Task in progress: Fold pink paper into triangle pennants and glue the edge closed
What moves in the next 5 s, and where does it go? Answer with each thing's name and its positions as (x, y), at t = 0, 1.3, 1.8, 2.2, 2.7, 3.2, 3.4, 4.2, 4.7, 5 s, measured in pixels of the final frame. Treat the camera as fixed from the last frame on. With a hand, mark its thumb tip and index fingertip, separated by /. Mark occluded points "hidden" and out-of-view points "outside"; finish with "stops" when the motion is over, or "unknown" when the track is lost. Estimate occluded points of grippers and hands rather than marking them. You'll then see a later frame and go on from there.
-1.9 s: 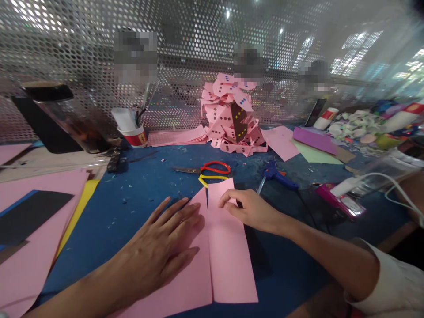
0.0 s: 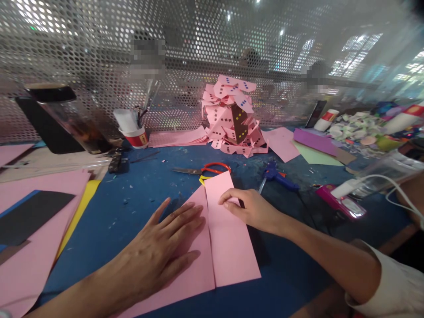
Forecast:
left hand: (192, 253)/(207, 223) (193, 256)/(207, 223) (193, 257)/(207, 223) (193, 256)/(210, 230) (192, 256)/(211, 230) (193, 256)/(212, 239) (194, 258)/(212, 238) (193, 262)/(212, 238) (193, 263)/(215, 245) (194, 264)/(215, 246)
right hand: (227, 205)/(219, 206) (227, 210)/(219, 210) (232, 212)/(221, 218) (227, 219)/(218, 218) (231, 219)/(220, 224) (228, 224)/(220, 222) (229, 232)/(220, 232) (235, 234)/(224, 230) (237, 241)/(226, 243) (240, 241)/(230, 247)

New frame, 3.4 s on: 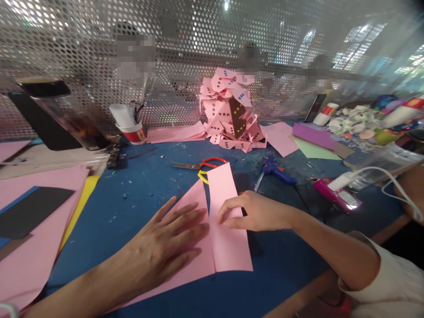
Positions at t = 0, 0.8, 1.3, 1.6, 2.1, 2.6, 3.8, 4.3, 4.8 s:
left hand: (193, 249)/(211, 230) (192, 252)/(210, 230) (193, 254)/(213, 236) (193, 254)/(213, 237) (194, 257)/(214, 246) (196, 258)/(215, 246) (192, 259)/(215, 254) (194, 260)/(218, 259) (193, 263)/(217, 259)
right hand: (227, 224)/(219, 224) (233, 226)/(223, 222) (235, 232)/(224, 234) (237, 232)/(229, 238) (236, 244)/(227, 240) (240, 241)/(232, 246) (241, 246)/(233, 251) (241, 250)/(232, 249) (243, 248)/(234, 253)

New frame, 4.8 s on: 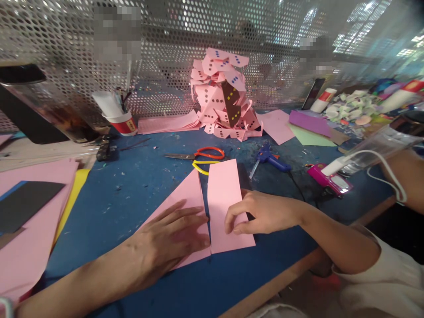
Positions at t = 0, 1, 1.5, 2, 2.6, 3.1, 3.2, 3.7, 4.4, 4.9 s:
pink rectangular paper strip: (227, 207) (227, 206) (224, 205) (216, 207) (216, 203) (216, 120) (184, 103) (152, 112) (155, 123) (160, 120)
left hand: (189, 247)/(212, 243) (190, 249)/(212, 248) (189, 246)/(205, 239) (190, 253)/(194, 239) (182, 233)/(183, 234) (179, 234)/(189, 238) (178, 236)/(190, 241) (183, 236)/(193, 244) (178, 238)/(194, 246) (178, 237)/(196, 246)
right hand: (237, 232)/(228, 236) (238, 232)/(230, 236) (229, 228)/(220, 227) (218, 221)/(210, 219) (240, 160)/(232, 160) (230, 120)/(221, 117) (199, 106)/(190, 102) (166, 104)/(169, 104) (171, 121)/(171, 113) (186, 178)/(187, 180)

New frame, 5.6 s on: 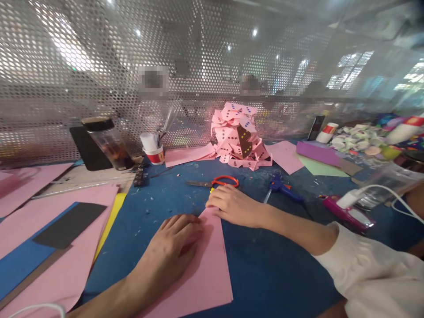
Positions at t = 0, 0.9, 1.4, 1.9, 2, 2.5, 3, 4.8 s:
folded pink paper triangle: (198, 272) (201, 272) (202, 262) (202, 263) (202, 264) (202, 264) (201, 256) (211, 210)
left hand: (196, 236)/(205, 232) (194, 225)/(198, 222) (194, 226)/(199, 220) (195, 227)/(200, 220) (195, 227)/(200, 219) (196, 227)/(200, 221) (196, 223)/(198, 221) (189, 209)/(189, 217)
right hand: (212, 213)/(209, 210) (210, 208)/(211, 211) (213, 200)/(214, 202) (213, 202)/(213, 205) (213, 201)/(213, 205) (213, 202)/(213, 206) (215, 196)/(215, 198) (223, 174)/(228, 181)

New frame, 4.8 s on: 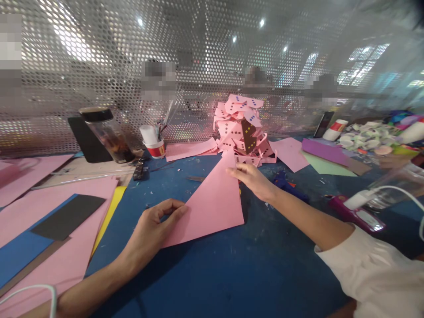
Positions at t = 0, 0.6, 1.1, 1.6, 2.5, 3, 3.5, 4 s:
folded pink paper triangle: (212, 207) (212, 206) (213, 200) (215, 201) (215, 196) (205, 180) (221, 205) (211, 231)
left hand: (189, 205)/(189, 213) (189, 205)/(188, 211) (188, 204)/(186, 203) (189, 205)/(186, 203) (189, 206)/(186, 202) (180, 197)/(177, 194) unknown
right hand: (226, 169)/(230, 177) (226, 170)/(234, 179) (225, 170)/(235, 178) (225, 170)/(238, 178) (228, 165)/(236, 175) (231, 171)/(225, 173) (233, 185)/(232, 187) (238, 164)/(233, 163)

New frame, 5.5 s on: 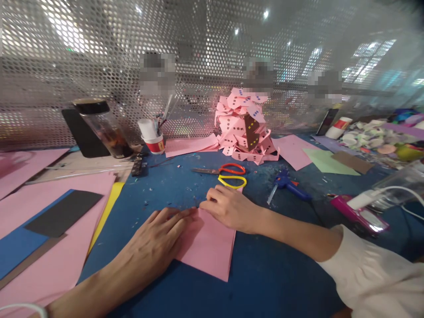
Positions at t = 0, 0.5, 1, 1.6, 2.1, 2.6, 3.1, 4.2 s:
right hand: (209, 209)/(205, 209) (210, 206)/(211, 207) (210, 201)/(210, 201) (217, 197)/(211, 198) (222, 193)/(214, 195) (223, 193)/(215, 195) (231, 191)/(221, 193) (242, 182)/(236, 185)

